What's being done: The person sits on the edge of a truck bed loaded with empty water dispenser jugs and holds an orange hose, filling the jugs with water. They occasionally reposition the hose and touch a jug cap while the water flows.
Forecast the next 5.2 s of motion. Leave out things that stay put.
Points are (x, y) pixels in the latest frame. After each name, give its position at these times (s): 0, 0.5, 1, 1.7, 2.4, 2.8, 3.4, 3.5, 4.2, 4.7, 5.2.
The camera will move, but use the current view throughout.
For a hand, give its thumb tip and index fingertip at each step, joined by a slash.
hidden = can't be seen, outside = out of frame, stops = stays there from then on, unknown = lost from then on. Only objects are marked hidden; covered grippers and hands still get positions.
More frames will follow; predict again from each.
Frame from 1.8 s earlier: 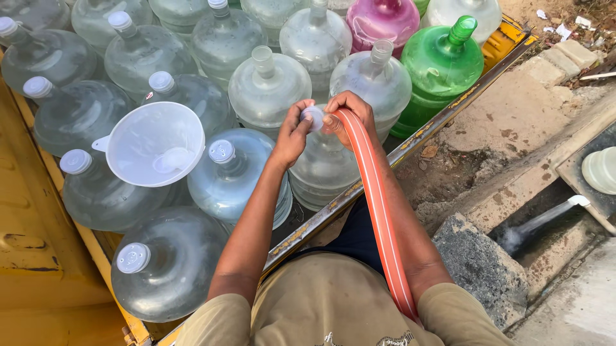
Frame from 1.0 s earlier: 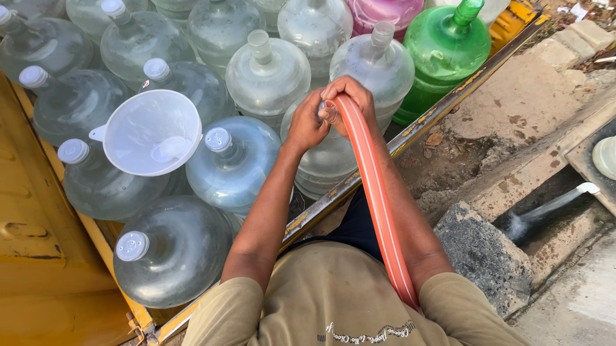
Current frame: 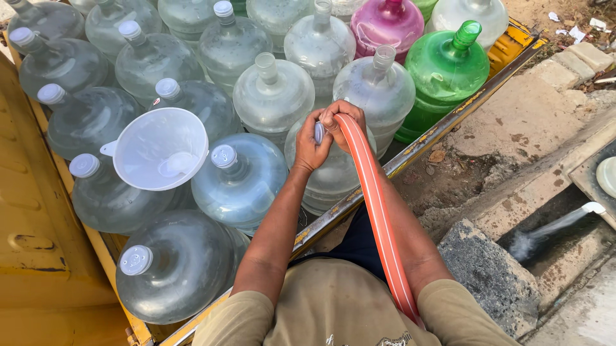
orange hose with white stripes: (376, 210) (339, 210) (312, 180) (296, 166) (279, 156) (275, 154) (278, 149) (276, 147) (269, 137) (265, 127) (259, 133)
pale lavender jug cap: (319, 133) (285, 126) (256, 88) (243, 78) (229, 70) (227, 71) (228, 68) (224, 64) (221, 61) (221, 53) (211, 57)
left hand: (332, 125)/(325, 106) (301, 117)/(295, 103) (259, 78)/(263, 78) (248, 67)/(251, 67) (233, 58)/(237, 59) (234, 59)/(236, 60) (234, 54)/(237, 55) (228, 51)/(229, 49) (208, 38)/(223, 44) (214, 33)/(226, 40) (218, 40)/(223, 45)
right hand: (322, 117)/(326, 117) (281, 111)/(294, 111) (256, 78)/(270, 83) (235, 64)/(251, 70) (223, 56)/(239, 61) (220, 55)/(237, 62) (220, 52)/(237, 58) (217, 51)/(235, 56) (211, 41)/(229, 48) (206, 35)/(224, 41) (205, 39)/(222, 46)

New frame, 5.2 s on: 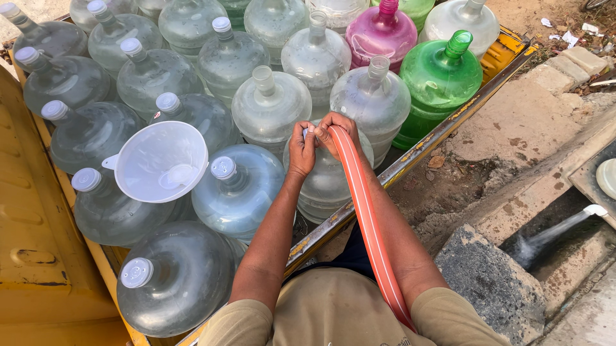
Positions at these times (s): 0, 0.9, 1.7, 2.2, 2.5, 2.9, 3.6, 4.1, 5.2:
orange hose with white stripes: (368, 219) (367, 217) (350, 221) (327, 230) (332, 243) (340, 208) (386, 183) (432, 150) (445, 145)
pale lavender jug cap: (305, 134) (307, 132) (293, 136) (276, 144) (276, 144) (288, 121) (309, 137) (345, 119) (357, 117)
left hand: (314, 119)/(316, 121) (316, 121)/(315, 122) (302, 126)/(301, 125) (284, 129)/(284, 129) (283, 132)/(284, 130) (298, 110)/(298, 110) (319, 132)/(319, 124) (357, 112)/(353, 107) (366, 110)/(363, 101)
right hand: (311, 125)/(323, 127) (309, 127)/(321, 127) (292, 130)/(306, 131) (268, 134)/(283, 136) (271, 133)/(286, 135) (289, 111)/(301, 113) (321, 125)/(324, 125) (368, 100)/(369, 103) (379, 104)/(378, 99)

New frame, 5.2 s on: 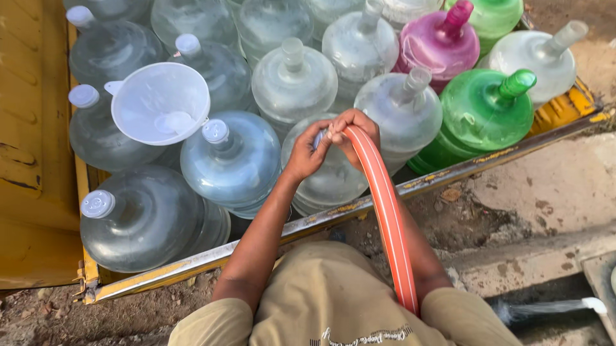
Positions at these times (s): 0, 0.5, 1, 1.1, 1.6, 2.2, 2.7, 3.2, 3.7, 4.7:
orange hose with white stripes: (389, 211) (386, 204) (384, 197) (382, 196) (375, 195) (371, 195) (373, 190) (377, 186) (385, 176) (390, 170)
pale lavender jug cap: (320, 138) (324, 135) (324, 131) (322, 130) (317, 129) (313, 128) (314, 125) (317, 122) (323, 115) (327, 110)
left hand: (332, 135)/(333, 123) (342, 134)/(333, 112) (341, 125)/(333, 109) (340, 124)/(333, 109) (333, 124)/(327, 108) (330, 123)/(323, 108) (329, 119)/(323, 105) (334, 116)/(327, 102) (340, 109)/(333, 95) (344, 105)/(337, 90)
right hand: (333, 136)/(339, 130) (334, 132)/(338, 122) (336, 127)/(337, 114) (335, 127)/(336, 114) (328, 123)/(331, 115) (323, 122)/(326, 114) (323, 117)/(326, 110) (329, 112)/(332, 108) (335, 103)/(337, 100) (340, 98)/(342, 94)

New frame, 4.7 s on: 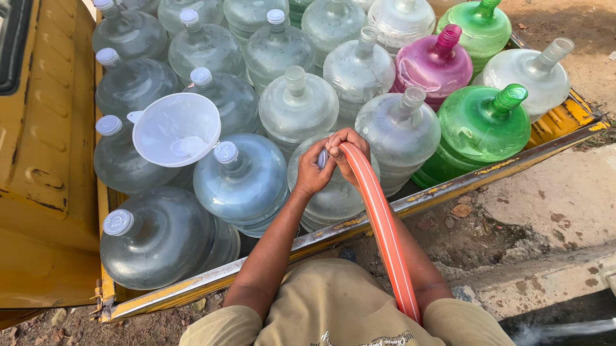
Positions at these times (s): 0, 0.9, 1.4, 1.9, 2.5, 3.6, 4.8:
orange hose with white stripes: (383, 224) (374, 222) (359, 220) (375, 231) (374, 245) (358, 248) (323, 261)
pale lavender jug cap: (321, 159) (315, 157) (306, 155) (318, 161) (319, 164) (306, 171) (300, 165)
left hand: (338, 154)/(332, 138) (330, 151)/(324, 137) (321, 149)/(316, 135) (335, 157)/(328, 142) (335, 163)/(328, 145) (321, 170)/(317, 154) (317, 170)/(311, 144)
right hand: (331, 151)/(335, 145) (322, 151)/(326, 145) (311, 148)/(316, 142) (326, 159)/(330, 152) (326, 168)/(332, 158) (307, 171)/(316, 163) (296, 170)/(306, 160)

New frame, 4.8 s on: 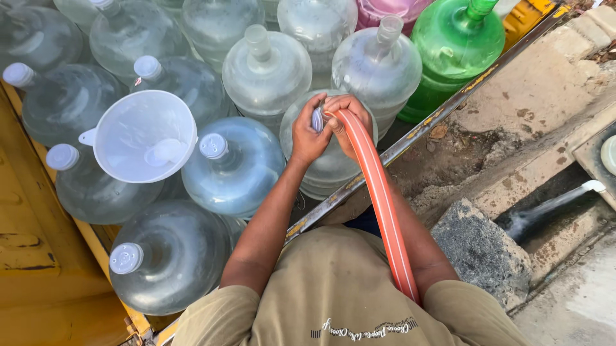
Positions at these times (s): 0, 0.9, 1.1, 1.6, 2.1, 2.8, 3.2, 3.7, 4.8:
orange hose with white stripes: (384, 200) (393, 203) stops
left hand: (337, 119)/(322, 94) (327, 106)/(330, 93) stops
right hand: (328, 122)/(331, 110) (340, 127)/(341, 110) (338, 125)/(341, 112) (338, 125)/(340, 111) (337, 126)/(340, 112) (337, 126)/(341, 114) (338, 126)/(342, 113) (338, 126)/(342, 114) (335, 122)/(340, 111)

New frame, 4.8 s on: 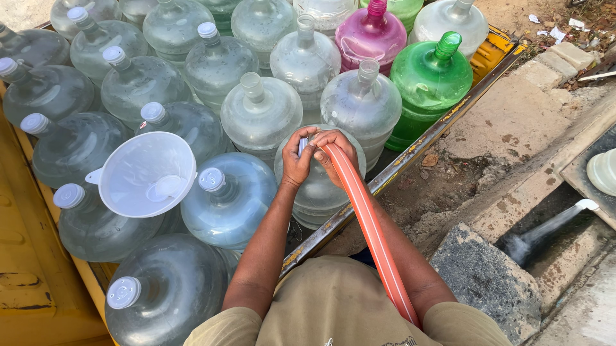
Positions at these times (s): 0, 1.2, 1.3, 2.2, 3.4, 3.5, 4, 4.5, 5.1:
orange hose with white stripes: (370, 227) (364, 226) (362, 225) (351, 220) (341, 214) stops
pale lavender jug cap: (303, 146) (297, 146) (295, 146) (287, 141) (280, 138) stops
left hand: (311, 144)/(313, 129) (306, 142)/(307, 129) (304, 141)/(306, 128) (296, 136)/(298, 123) (290, 133)/(291, 119) stops
right hand: (315, 154)/(319, 145) (308, 154)/(313, 145) (306, 153)/(311, 144) (297, 147)/(303, 139) (289, 142)/(294, 135) stops

